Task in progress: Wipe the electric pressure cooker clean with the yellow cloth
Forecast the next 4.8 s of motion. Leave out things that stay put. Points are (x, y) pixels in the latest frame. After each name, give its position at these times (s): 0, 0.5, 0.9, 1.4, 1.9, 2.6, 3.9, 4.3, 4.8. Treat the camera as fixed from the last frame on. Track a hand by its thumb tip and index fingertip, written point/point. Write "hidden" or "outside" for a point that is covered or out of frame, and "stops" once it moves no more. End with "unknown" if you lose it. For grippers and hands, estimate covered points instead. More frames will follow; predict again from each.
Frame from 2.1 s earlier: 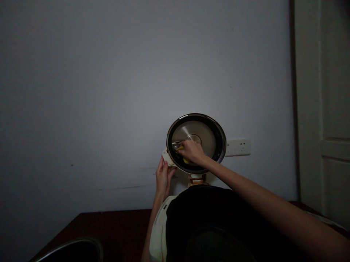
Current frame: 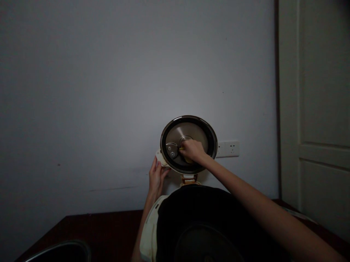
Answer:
left hand: (162, 160)/(159, 154) (162, 161)/(159, 154) (162, 161)/(158, 154) (162, 161)/(159, 155) (162, 161)/(159, 154) (162, 161)/(160, 154) (166, 165)/(161, 148) (165, 165)/(164, 147) (163, 166)/(165, 151)
right hand: (180, 151)/(182, 149) (177, 153)/(175, 149) (179, 146)/(177, 142) (180, 149)/(175, 147) (176, 155)/(173, 153) (176, 152)/(174, 150) (178, 152)/(175, 150) (175, 153)/(174, 150) (175, 149)/(176, 148)

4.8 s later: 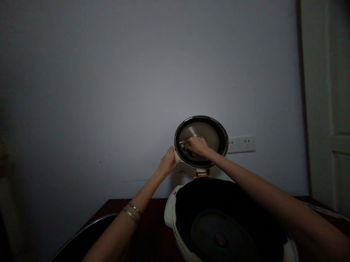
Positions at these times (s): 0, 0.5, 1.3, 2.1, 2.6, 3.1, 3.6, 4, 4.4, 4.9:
yellow cloth with dark edging: (191, 151) (188, 144) (185, 143) (196, 158) (197, 165) (195, 162) (196, 163) (211, 147) (224, 135) (211, 168)
right hand: (187, 147)/(188, 145) (184, 143)/(185, 141) (184, 142)/(181, 141) (198, 159)/(193, 159) (194, 163)/(190, 162) (196, 163)/(194, 162) (195, 162)/(194, 161) (211, 149)/(208, 148) (225, 137)/(222, 138) (211, 165)/(208, 166)

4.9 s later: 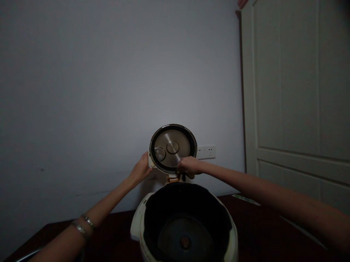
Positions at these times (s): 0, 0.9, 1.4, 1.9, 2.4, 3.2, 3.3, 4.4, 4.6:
yellow cloth with dark edging: (183, 173) (189, 133) (200, 141) (188, 167) (182, 171) (158, 142) (157, 152) (161, 139) (159, 137)
right hand: (182, 171)/(180, 171) (189, 134)/(189, 134) (195, 149)/(195, 151) (193, 167)/(190, 166) (182, 166)/(180, 167) (157, 138)/(156, 137) (155, 143)/(154, 143) (161, 140)/(158, 135) (160, 135)/(158, 132)

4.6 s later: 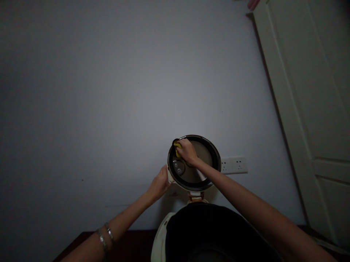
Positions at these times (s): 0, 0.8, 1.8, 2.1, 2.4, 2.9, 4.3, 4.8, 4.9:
yellow cloth with dark edging: (177, 148) (175, 181) (181, 175) (179, 144) (186, 143) (206, 145) (185, 165) (175, 169) (174, 168)
left hand: (168, 183)/(170, 166) (169, 183)/(171, 167) (169, 182)/(171, 166) (168, 182)/(170, 164) (169, 182)/(170, 165) (170, 182)/(170, 165) (171, 183)/(169, 165) (169, 179)/(169, 169) (166, 173)/(168, 168)
right hand: (178, 147)/(176, 144) (179, 180)/(174, 180) (182, 171)/(177, 169) (181, 146)/(180, 146) (187, 138)/(185, 139) (209, 143)/(208, 144) (187, 166)/(183, 164) (178, 170)/(172, 165) (177, 169)/(171, 164)

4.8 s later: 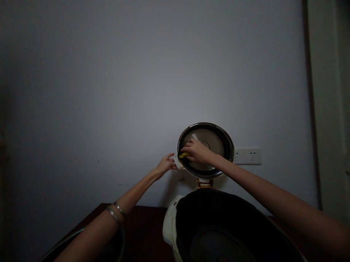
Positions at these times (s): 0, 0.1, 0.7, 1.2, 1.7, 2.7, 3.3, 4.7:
yellow cloth with dark edging: (184, 156) (184, 155) (179, 162) (178, 157) (181, 156) (201, 163) (180, 160) (181, 158)
left hand: (178, 165)/(178, 155) (176, 159)/(177, 155) (176, 152)/(176, 158) (177, 154)/(177, 159) (177, 153)/(178, 158) (182, 144)/(181, 149) stops
right hand: (187, 157)/(182, 152) (186, 156)/(180, 151) (180, 161)/(179, 160) (179, 156)/(178, 156) (180, 155)/(179, 154) (194, 161)/(192, 159) (179, 158)/(173, 154) (182, 158)/(178, 158)

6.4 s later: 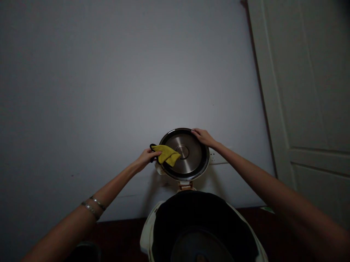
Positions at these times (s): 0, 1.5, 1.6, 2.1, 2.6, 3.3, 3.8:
yellow cloth with dark edging: (166, 154) (159, 168) (157, 169) (160, 185) (161, 180) stops
left hand: (162, 153)/(162, 150) (157, 171)/(162, 163) (158, 172)/(164, 165) (157, 184)/(164, 180) stops

